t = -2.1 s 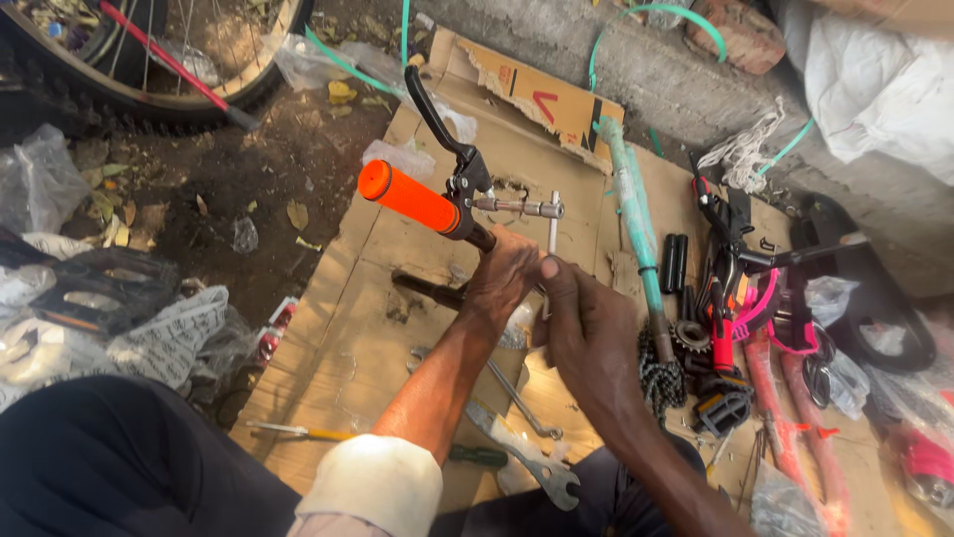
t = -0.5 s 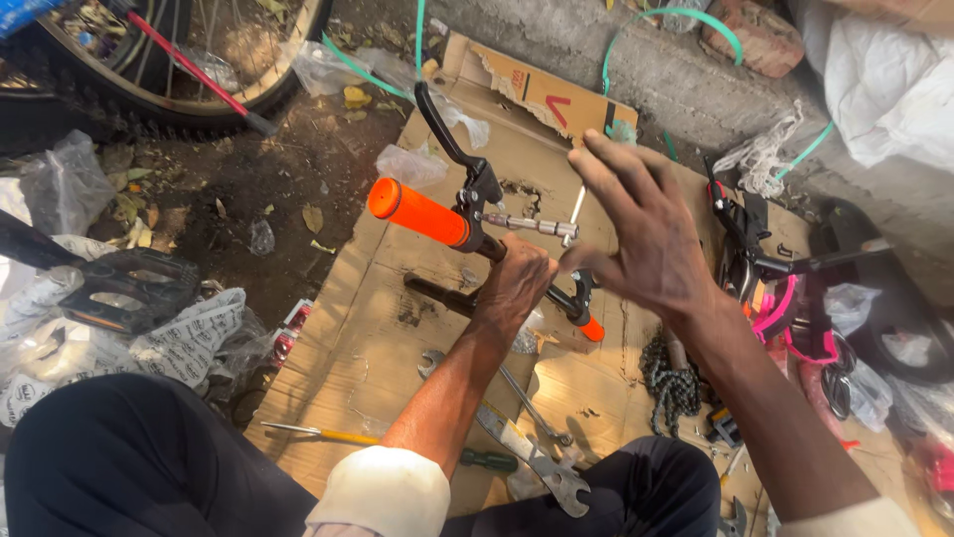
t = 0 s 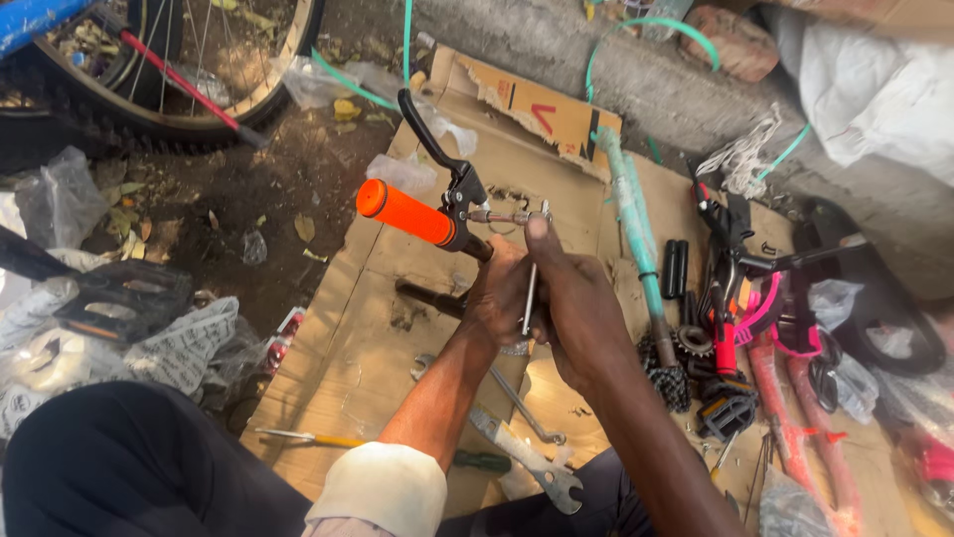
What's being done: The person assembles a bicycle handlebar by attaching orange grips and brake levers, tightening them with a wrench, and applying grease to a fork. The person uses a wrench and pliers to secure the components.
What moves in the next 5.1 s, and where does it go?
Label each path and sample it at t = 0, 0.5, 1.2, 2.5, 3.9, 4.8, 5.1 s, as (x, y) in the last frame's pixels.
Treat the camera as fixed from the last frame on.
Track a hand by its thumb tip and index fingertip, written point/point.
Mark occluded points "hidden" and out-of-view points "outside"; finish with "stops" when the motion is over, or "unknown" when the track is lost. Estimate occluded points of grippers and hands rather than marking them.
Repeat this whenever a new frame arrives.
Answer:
black handlebar with orange grips and brake levers: (499, 261) (501, 257) (501, 265) (503, 268) (488, 285) (496, 267) (493, 269)
metal T-handle socket wrench: (535, 224) (530, 205) (543, 256) (517, 212) (502, 281) (532, 246) (524, 253)
left hand: (529, 243)/(548, 276) (516, 265)/(507, 275) (515, 263)/(515, 263) (517, 257)/(509, 277) (492, 251)/(518, 258) (560, 280)/(555, 274) (522, 242)/(531, 226)
right hand: (539, 238)/(512, 289) (550, 299)/(544, 201) (563, 214)/(516, 199) (515, 219)/(493, 161) (523, 264)/(508, 319) (528, 290)/(523, 217) (530, 263)/(519, 218)

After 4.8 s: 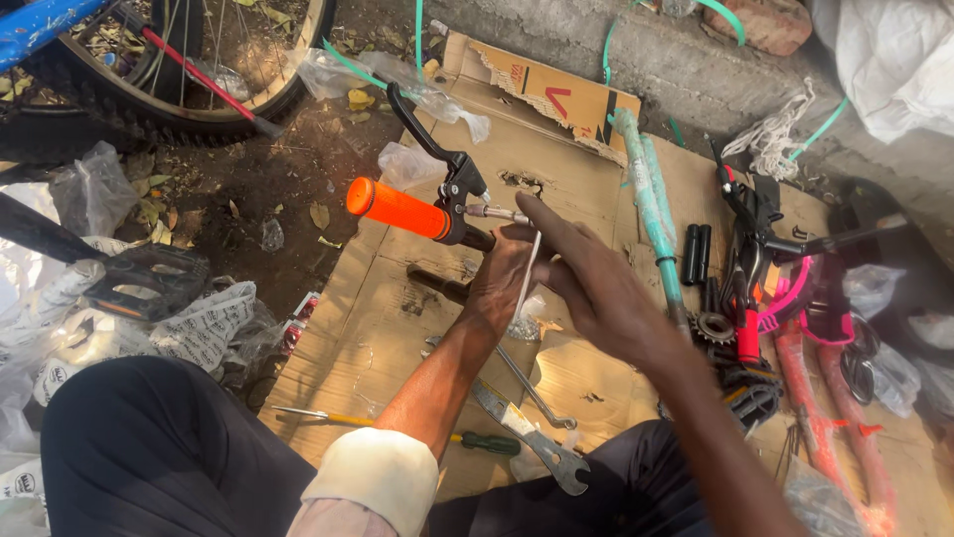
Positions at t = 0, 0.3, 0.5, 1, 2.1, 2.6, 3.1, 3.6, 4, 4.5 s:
black handlebar with orange grips and brake levers: (504, 251) (502, 254) (505, 250) (500, 250) (446, 191) (437, 188) (453, 202) (505, 251) (618, 241) (832, 212)
metal T-handle socket wrench: (528, 224) (519, 230) (521, 232) (507, 189) (443, 364) stops
left hand: (569, 263)/(564, 257) (531, 226)/(540, 209) (542, 233)/(543, 217) (512, 194)/(551, 204) (470, 205)/(467, 202) (467, 205)/(459, 197) (474, 231)/(479, 224) (509, 265)/(507, 266) (615, 226)/(684, 209) (362, 326)/(356, 267)
right hand: (530, 271)/(524, 196) (532, 243)/(519, 197) (511, 207)/(523, 181) (501, 171)/(525, 212) (509, 382)/(516, 364) (515, 392)/(528, 374) (571, 324)/(636, 299) (584, 389)/(577, 390) (560, 414)/(555, 392) (777, 285)/(786, 291)

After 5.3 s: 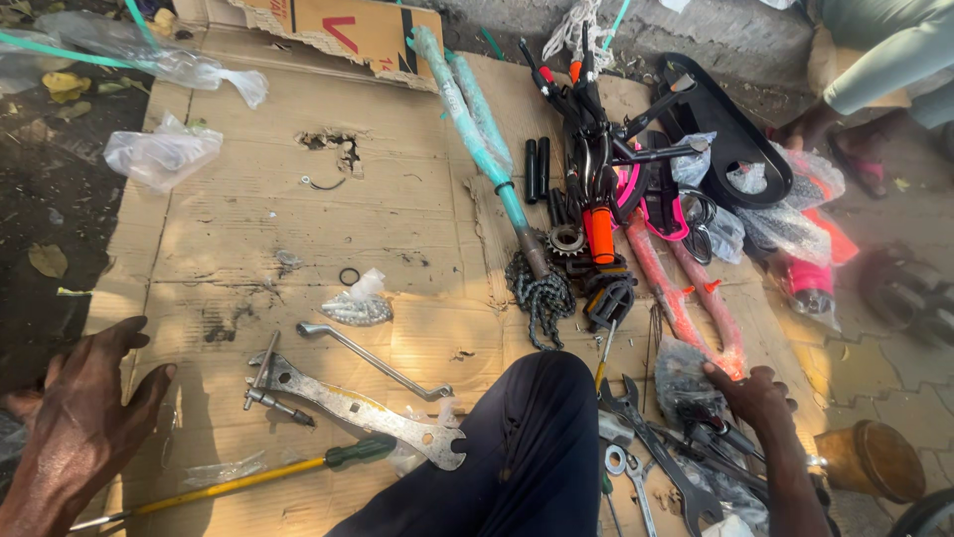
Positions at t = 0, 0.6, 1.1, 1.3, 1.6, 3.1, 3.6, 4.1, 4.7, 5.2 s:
orange-pink bicycle fork in plastic wrap: (713, 331) (773, 380) (526, 264) (306, 239) (93, 256) (129, 283) (127, 276) (143, 283) stops
black headset ring nut: hidden hidden hidden hidden (279, 364) (373, 296) (338, 306) (352, 314) (343, 316) (319, 306)
black headset bearing cups: hidden hidden hidden (395, 291) (193, 272) (255, 286) (288, 300) (296, 305) (318, 307) (307, 303)
left hand: (165, 376)/(132, 326) (170, 382)/(147, 336) (236, 306)/(239, 287) (200, 298)/(243, 298) (215, 299)/(245, 299) (226, 278)/(228, 269) (253, 280)/(292, 277) (262, 287)/(307, 274) (283, 287)/(330, 275) (281, 279)/(327, 274)
right hand: (704, 369)/(746, 387) (823, 471)/(835, 444) (594, 417)/(609, 403) (382, 335)/(411, 335) (235, 301)/(243, 290) (345, 300)/(362, 279) (330, 291)/(342, 292) (338, 305)/(359, 294) (349, 332)/(348, 306) (293, 319)/(300, 277)

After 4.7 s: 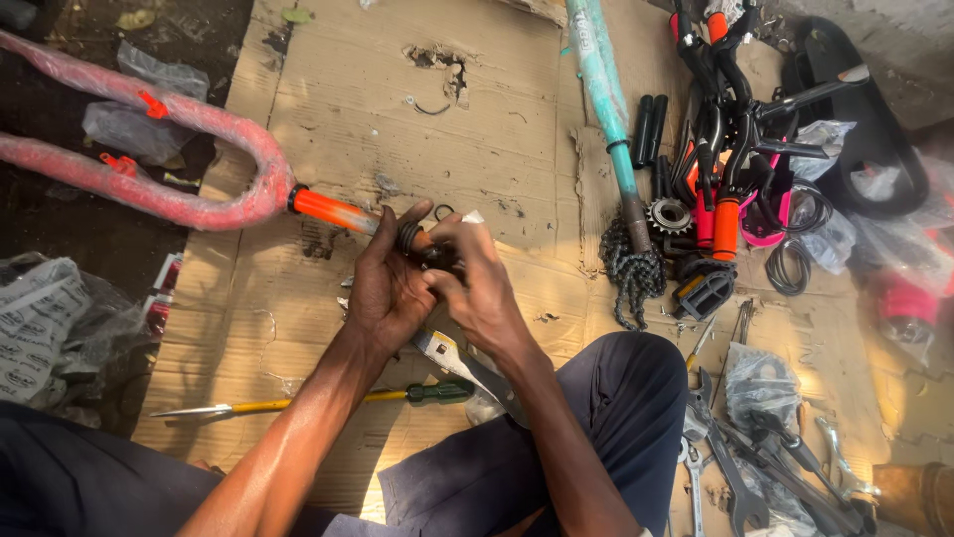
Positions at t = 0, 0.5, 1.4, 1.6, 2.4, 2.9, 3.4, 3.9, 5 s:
orange-pink bicycle fork in plastic wrap: (261, 186) (262, 183) (241, 187) (240, 195) (264, 180) (272, 181) stops
teal bicycle fork in plastic wrap: (608, 104) (608, 104) (608, 104) (608, 104) (608, 104) (608, 104) (608, 104) (608, 104) (653, 103)
black headset ring nut: (440, 254) (421, 239) (507, 198) stops
black headset bearing cups: (408, 239) (397, 232) hidden hidden (414, 284) (510, 227) (491, 218) (721, 246) hidden
small plastic bag of ball bearings: (448, 249) (448, 249) (448, 249) (443, 246) (565, 232) stops
left hand: (382, 212)/(428, 207) (378, 203)/(423, 206) (359, 213)/(389, 236) (345, 217)/(373, 236) (358, 193)/(373, 212) (363, 209)/(363, 239) (347, 210)/(355, 234) (343, 208)/(350, 236) (346, 209)/(360, 238)
right hand: (440, 270)/(444, 244) (391, 247)/(402, 205) (500, 202)/(503, 173) (452, 260)/(453, 230) (474, 268)/(468, 246) (482, 236)/(488, 231) (476, 222)/(485, 223) (721, 234)/(728, 232) (622, 187)/(622, 200)

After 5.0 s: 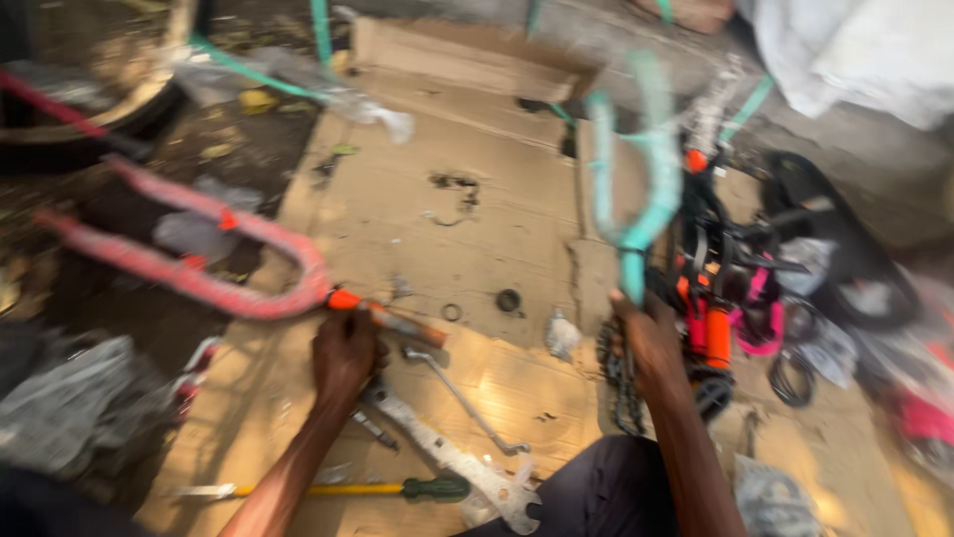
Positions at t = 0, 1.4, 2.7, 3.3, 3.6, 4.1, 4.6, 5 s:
teal bicycle fork in plastic wrap: (637, 224) (285, 285) (308, 282) (356, 244) (287, 248) (109, 257) (91, 244) (105, 247)
brown grease cup: outside outside outside outside (892, 443) (468, 301) (477, 301) (475, 294)
left hand: (363, 304)/(373, 331) (205, 310)/(222, 341) (375, 331)/(340, 279) (386, 302)/(370, 289) (328, 288)/(307, 275) (236, 202)/(215, 209) (133, 123)/(144, 150) (36, 90)/(84, 130)
right hand: (614, 294)/(616, 306) (590, 390)/(610, 356) outside outside (921, 508)/(935, 473) (487, 329)/(482, 299) (464, 322)/(536, 260) (449, 344)/(516, 266)

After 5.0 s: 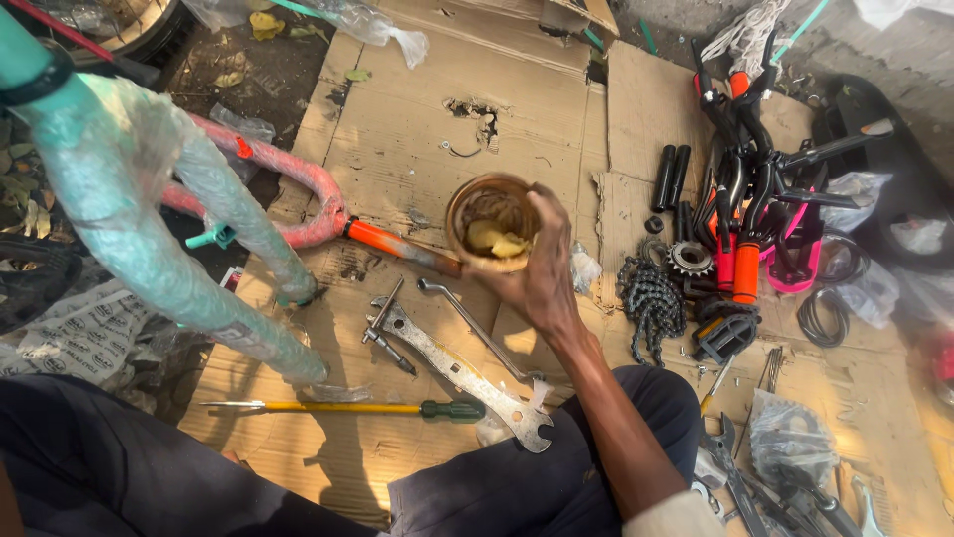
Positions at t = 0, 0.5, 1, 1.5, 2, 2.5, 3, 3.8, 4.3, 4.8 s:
teal bicycle fork in plastic wrap: (127, 172) (173, 180) (202, 224) (267, 201) (305, 175) (298, 172) (294, 174) (203, 255) (230, 237) (212, 257)
brown grease cup: (493, 224) (499, 201) (497, 200) (506, 210) stops
left hand: outside/(89, 44) outside outside outside outside outside outside unknown
right hand: (467, 276)/(537, 195) (501, 258)/(505, 223) (491, 243)/(501, 184) (617, 204)/(467, 173) (489, 178)/(385, 69) (440, 182)/(369, 83) (396, 198)/(356, 92) (436, 262)/(386, 120) (304, 234)/(299, 106) (309, 225)/(305, 124)

